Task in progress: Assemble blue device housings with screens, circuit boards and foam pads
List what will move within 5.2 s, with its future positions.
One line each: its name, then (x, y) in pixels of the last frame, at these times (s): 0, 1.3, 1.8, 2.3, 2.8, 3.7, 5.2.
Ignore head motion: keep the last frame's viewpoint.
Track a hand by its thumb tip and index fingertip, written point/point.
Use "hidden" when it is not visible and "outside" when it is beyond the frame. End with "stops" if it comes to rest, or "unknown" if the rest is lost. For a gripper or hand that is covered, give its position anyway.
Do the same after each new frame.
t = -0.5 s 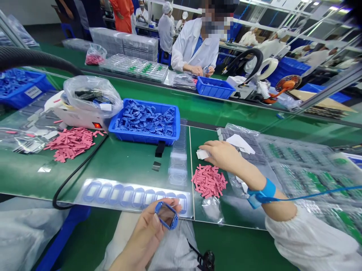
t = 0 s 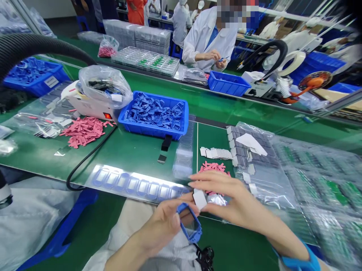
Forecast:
blue device housing with screen: (189, 223) (201, 242) (169, 233) (91, 261) outside outside (189, 231)
white rectangular pad: (200, 199) (209, 224) (185, 216) (132, 235) (7, 223) (39, 233) (224, 212)
left hand: (178, 215)/(196, 212) (193, 231)/(208, 235) (161, 219)/(178, 228) (71, 257)/(113, 249) outside outside (177, 232)/(185, 211)
right hand: (201, 198)/(191, 181) (223, 233)/(221, 236) (212, 232)/(202, 228) (136, 226)/(123, 225) (10, 219)/outside (34, 233)/(29, 240) (234, 215)/(214, 204)

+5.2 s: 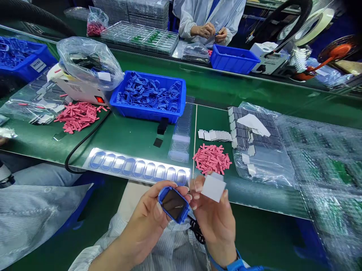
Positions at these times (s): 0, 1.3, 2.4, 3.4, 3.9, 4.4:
blue device housing with screen: (174, 204) (163, 200) (167, 201) (162, 202) (165, 208) (154, 195)
white rectangular pad: (213, 187) (162, 199) (166, 199) (162, 201) (164, 207) hidden
left hand: (160, 205)/(173, 186) (156, 195)/(164, 186) (157, 195)/(171, 188) (149, 205)/(158, 184) (169, 217)/(173, 212) (152, 200)/(157, 190)
right hand: (223, 190)/(203, 181) (203, 164)/(198, 159) (185, 204)/(176, 207) (169, 213)/(172, 194) (168, 213)/(170, 203) (168, 192)/(167, 174)

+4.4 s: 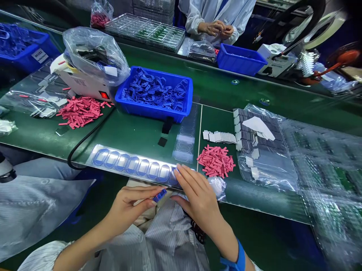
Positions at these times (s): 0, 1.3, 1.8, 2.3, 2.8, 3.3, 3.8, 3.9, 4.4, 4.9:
blue device housing with screen: (160, 196) (113, 203) (154, 190) (183, 187) (174, 183) (37, 197) outside (11, 212) outside (74, 202)
clear film strip of blue faceplates: (139, 166) (170, 146) (179, 151) (190, 148) stops
blue oval faceplate with clear window: hidden hidden hidden hidden (217, 200) (75, 203) (36, 199) (44, 201) (25, 212) (92, 222)
left hand: (158, 200)/(163, 191) (107, 205)/(118, 194) (146, 184)/(157, 178) (182, 185)/(187, 176) (172, 181)/(178, 172) (36, 197)/(39, 183) outside (12, 209)/(18, 200) outside (71, 197)/(79, 190)
right hand: (173, 192)/(173, 174) (135, 191)/(137, 169) (176, 219)/(170, 208) (188, 194)/(185, 184) (210, 204)/(211, 186) (79, 202)/(71, 201) (33, 196)/(25, 201) (48, 194)/(42, 198) (29, 201)/(21, 211) (94, 223)/(88, 219)

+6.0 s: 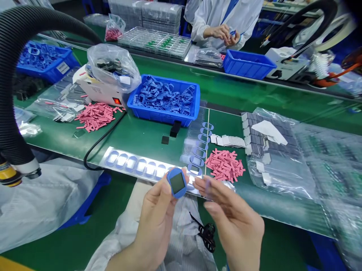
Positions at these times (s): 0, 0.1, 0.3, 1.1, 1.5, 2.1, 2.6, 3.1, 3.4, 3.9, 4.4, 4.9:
blue device housing with screen: (177, 183) (176, 185) (179, 187) (185, 185) (187, 201) (189, 206) (192, 206) (188, 202) (187, 198) (193, 201) (194, 207) (199, 201)
white rectangular pad: hidden hidden hidden hidden hidden hidden hidden hidden hidden hidden (194, 206) (200, 201)
blue oval faceplate with clear window: (208, 188) (192, 190) (186, 190) (188, 187) (187, 204) (189, 208) (192, 208) (188, 204) (187, 201) (193, 204) hidden hidden
left hand: (167, 177)/(182, 171) (168, 183)/(176, 172) (174, 191)/(178, 178) (182, 196)/(187, 180) (174, 207)/(191, 194) (184, 210)/(200, 201) (180, 207)/(192, 202) (183, 206)/(180, 206) (182, 202)/(181, 204) (188, 205)/(191, 202) (189, 215)/(192, 199) (182, 187)/(194, 178)
right hand: (203, 199)/(208, 178) (189, 200)/(194, 176) (184, 202)/(186, 174) (185, 196)/(193, 177) (193, 201)/(185, 197) (196, 209)/(189, 203) (192, 207)/(197, 197) (195, 206)/(192, 204) (197, 202)/(193, 199) (190, 201)/(197, 197) (195, 216)/(205, 193) (203, 196)/(199, 185)

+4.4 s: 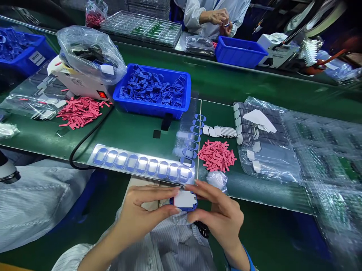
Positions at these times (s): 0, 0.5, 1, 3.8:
blue device housing with screen: (184, 200) (190, 193) (176, 182) hidden
white rectangular pad: (184, 199) (191, 194) (176, 180) hidden
small pink foam strip: hidden (185, 202) (175, 190) hidden
left hand: (180, 208)/(182, 192) (172, 181)/(186, 171) (171, 172)/(183, 171) unknown
right hand: (187, 209)/(196, 185) (194, 188)/(190, 178) (210, 142)/(207, 139) (353, 152)/outside

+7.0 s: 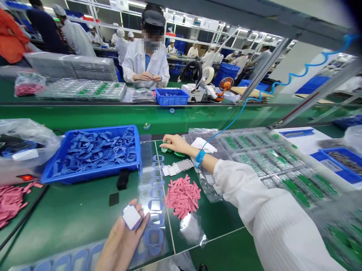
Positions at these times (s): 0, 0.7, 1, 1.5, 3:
blue device housing with screen: (132, 218) (137, 249) outside outside outside
white rectangular pad: (131, 216) (136, 247) outside outside hidden
small pink foam strip: (136, 224) (141, 262) outside outside hidden
bunch of green circuit boards: (170, 149) (173, 159) stops
green circuit board: hidden (157, 222) (161, 244) outside outside
left hand: (124, 216)/(130, 201) (124, 243)/(141, 224) outside/(147, 251) outside/(135, 262) outside
right hand: (161, 144)/(162, 141) (168, 226)/(165, 227) (170, 247)/(154, 238) outside/(146, 264) outside

